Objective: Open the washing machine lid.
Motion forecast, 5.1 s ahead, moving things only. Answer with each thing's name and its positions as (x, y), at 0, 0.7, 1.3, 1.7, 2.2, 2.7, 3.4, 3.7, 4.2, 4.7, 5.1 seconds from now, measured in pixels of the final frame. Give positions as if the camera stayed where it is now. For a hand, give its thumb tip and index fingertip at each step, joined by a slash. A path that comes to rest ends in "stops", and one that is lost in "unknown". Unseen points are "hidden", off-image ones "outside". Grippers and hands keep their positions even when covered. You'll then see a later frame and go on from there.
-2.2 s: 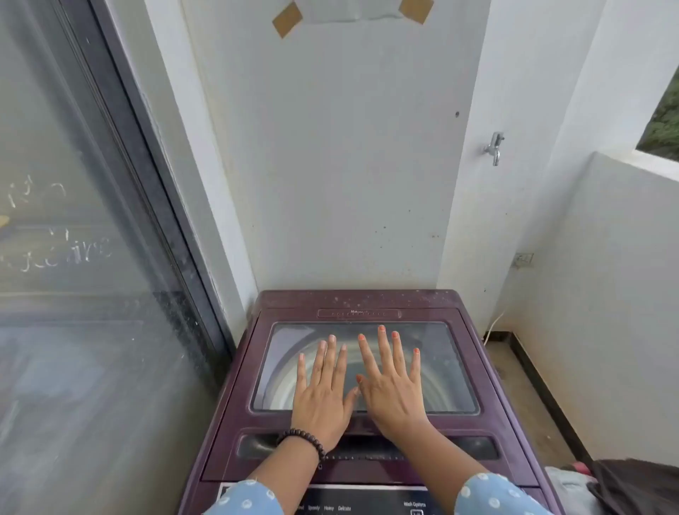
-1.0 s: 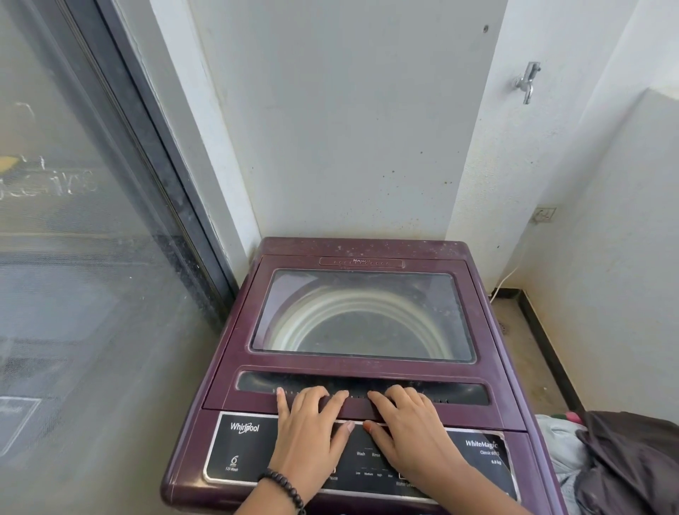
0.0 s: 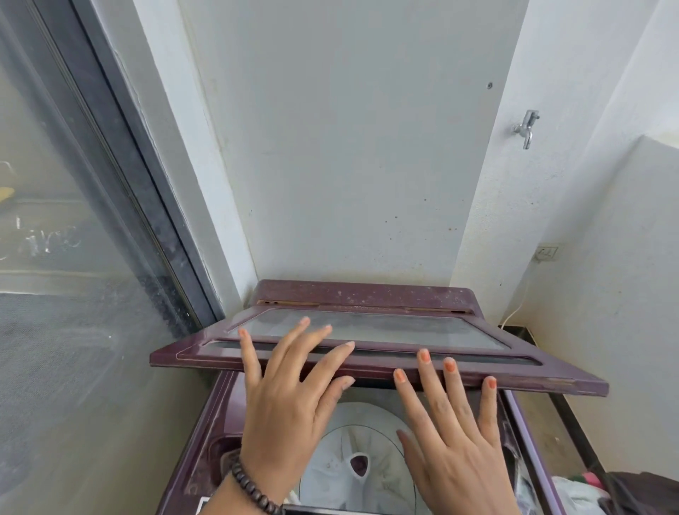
maroon washing machine lid with glass window: (371, 334) (368, 264) (366, 245) (365, 246) (364, 250) (365, 248) (355, 234) stops
left hand: (347, 372)/(348, 346) (353, 205)/(350, 196) (353, 192)/(352, 159) (356, 183)/(352, 154) (355, 183)/(352, 154) (365, 193)/(351, 154) (350, 382)/(331, 343) (357, 423)/(340, 373) (352, 423)/(326, 380) (357, 415)/(330, 381) (373, 426)/(352, 378)
right hand: (416, 425)/(396, 368) (405, 250)/(403, 190) (407, 196)/(397, 155) (400, 189)/(398, 154) (397, 190)/(398, 155) (391, 189)/(400, 148) (368, 393)/(382, 358) (361, 428)/(383, 407) (369, 447)/(383, 411) (372, 439)/(382, 389) (373, 432)/(393, 403)

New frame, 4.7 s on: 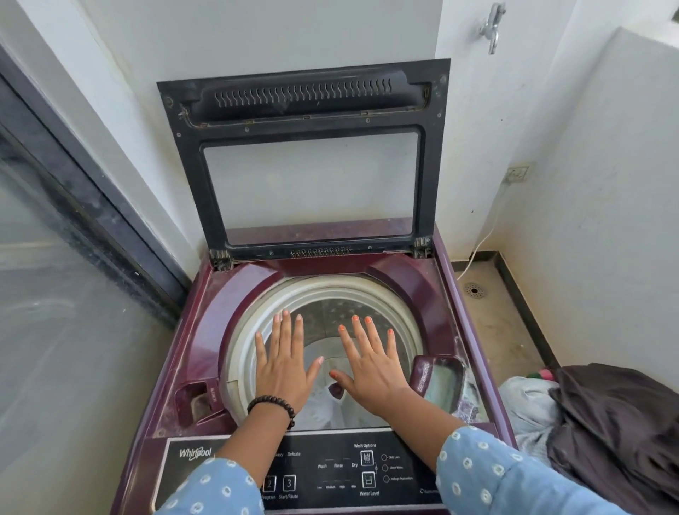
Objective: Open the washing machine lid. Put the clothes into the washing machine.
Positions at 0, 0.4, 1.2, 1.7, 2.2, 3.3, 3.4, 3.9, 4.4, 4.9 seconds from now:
dark brown curtain with white eyelet band: (617, 435) (617, 435) (617, 435) (617, 435) (617, 435) (617, 435) (617, 435) (635, 437) outside outside
left hand: (318, 349)/(293, 321) (335, 357)/(314, 316) (411, 341)/(403, 297) (461, 327)/(457, 285) (582, 350)/(588, 315) (593, 432)/(599, 412) (596, 434)/(598, 416) (604, 437)/(607, 410) (618, 434)/(612, 377) outside
right hand: (332, 368)/(343, 323) (336, 362)/(357, 335) (411, 341)/(441, 313) (464, 331)/(498, 302) (581, 354)/(602, 333) (630, 456)/(642, 456) (622, 454)/(631, 454) (649, 435)/(646, 435) outside outside

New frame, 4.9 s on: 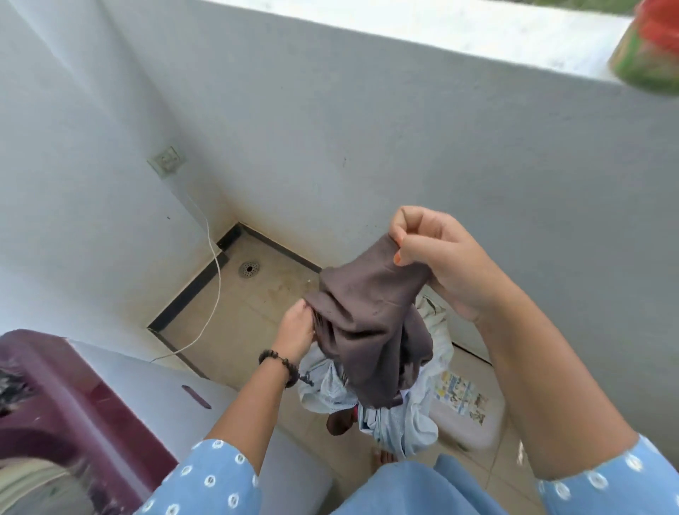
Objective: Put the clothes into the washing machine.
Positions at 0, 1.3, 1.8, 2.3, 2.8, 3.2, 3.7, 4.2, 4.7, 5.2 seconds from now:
dark brown curtain with white eyelet band: (371, 319) (384, 299) (374, 349) (372, 377) (354, 391) (351, 401) (303, 399) (319, 417) (310, 421) (286, 409)
left hand: (316, 303)/(327, 310) (283, 318)/(293, 324) (268, 245)/(292, 242) (254, 269)/(265, 317) (319, 335)/(292, 288) (201, 318)/(199, 299) (41, 374)/(40, 340) (184, 449)/(185, 401) (218, 444)/(136, 348) (60, 461)/(23, 357)
right hand: (397, 259)/(407, 247) (419, 155)/(399, 157) (331, 289)/(323, 236) (315, 326)/(294, 256) (298, 309)/(304, 295) (295, 356)/(302, 335) (263, 341)/(276, 325) (205, 383)/(242, 378) (147, 429)/(163, 391) (293, 399)/(294, 372)

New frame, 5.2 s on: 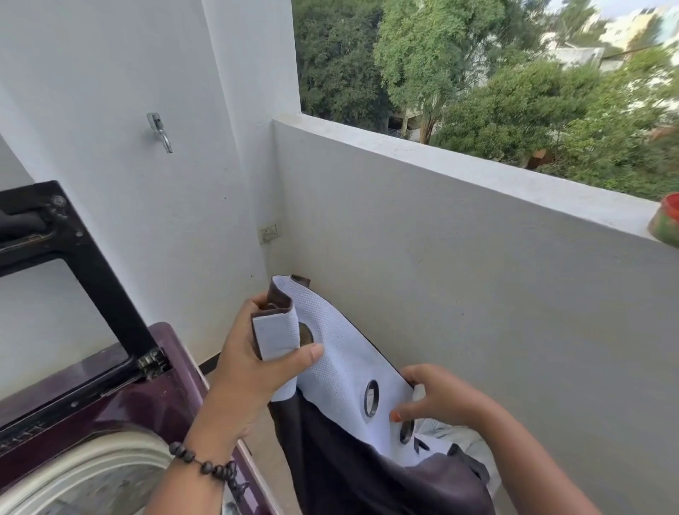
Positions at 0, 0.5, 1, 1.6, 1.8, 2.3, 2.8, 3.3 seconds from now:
dark brown curtain with white eyelet band: (361, 446) (391, 432) (365, 444) (354, 429) (347, 429) (345, 410) (337, 408) (342, 403)
left hand: (321, 358)/(295, 304) (375, 382)/(339, 315) (352, 369)/(308, 308) (302, 416)/(296, 348) (312, 385)/(301, 330) (285, 405)/(287, 338) (325, 368)/(295, 311) (291, 348)/(269, 338)
right hand: (391, 418)/(390, 399) (393, 295)/(406, 316) (357, 313)/(338, 332) (388, 307)/(382, 320) (361, 339)/(342, 294) (342, 341)/(350, 307) (328, 350)/(313, 337) (380, 333)/(369, 334)

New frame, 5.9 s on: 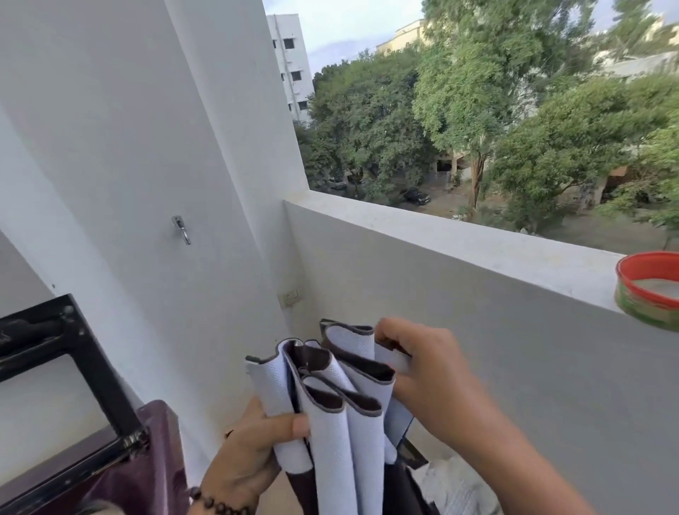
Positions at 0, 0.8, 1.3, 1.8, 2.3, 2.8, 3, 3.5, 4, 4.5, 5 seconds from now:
dark brown curtain with white eyelet band: (345, 435) (379, 416) (382, 438) (405, 412) (423, 443) (392, 436) (378, 436) (406, 363) (392, 327) (366, 306) (400, 340)
left hand: (342, 430)/(329, 403) (364, 375)/(349, 320) (401, 347)/(322, 306) (424, 357)/(367, 284) (414, 421)/(410, 298) (341, 398)/(339, 366) (319, 407)/(331, 378) (346, 346)/(351, 309) (338, 304)/(327, 287) (361, 308)/(348, 300) (364, 361)/(294, 313)
right hand: (368, 364)/(381, 368) (380, 373)/(372, 338) (363, 371)/(363, 310) (379, 370)/(378, 336) (412, 381)/(379, 345) (371, 438)/(374, 344) (396, 429)/(373, 399) (422, 384)/(394, 323) (407, 316)/(395, 282) (367, 330)/(393, 289) (394, 340)/(404, 278)

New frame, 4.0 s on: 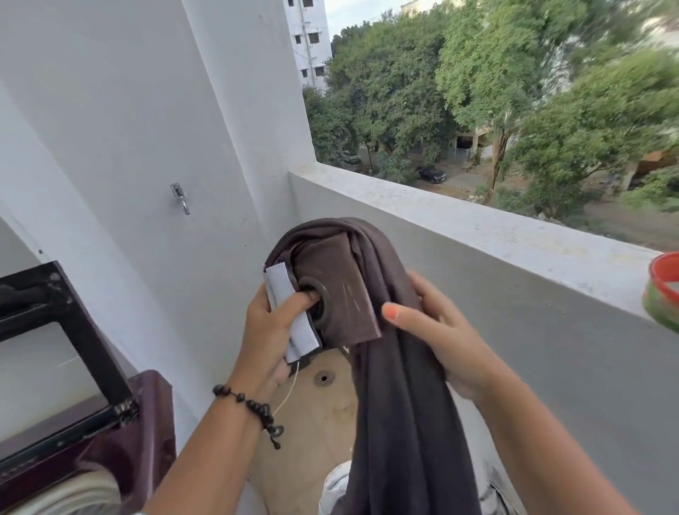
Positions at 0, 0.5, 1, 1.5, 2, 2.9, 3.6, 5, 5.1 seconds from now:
dark brown curtain with white eyelet band: (371, 324) (348, 299) (380, 337) (370, 377) (342, 316) (334, 274) (388, 364) (331, 324) (328, 311)
left hand: (317, 296)/(308, 277) (341, 302)/(331, 291) (330, 364)/(272, 302) (358, 375)/(341, 273) (307, 291)/(276, 237) (309, 271)/(276, 271) (383, 389)/(308, 243) (272, 303)/(257, 272) (269, 289)/(252, 266)
right hand: (385, 316)/(378, 277) (344, 327)/(379, 281) (374, 337)/(391, 271) (363, 367)/(353, 273) (376, 349)/(371, 307) (351, 322)/(373, 270) (400, 345)/(364, 272) (395, 370)/(377, 283) (385, 384)/(380, 288)

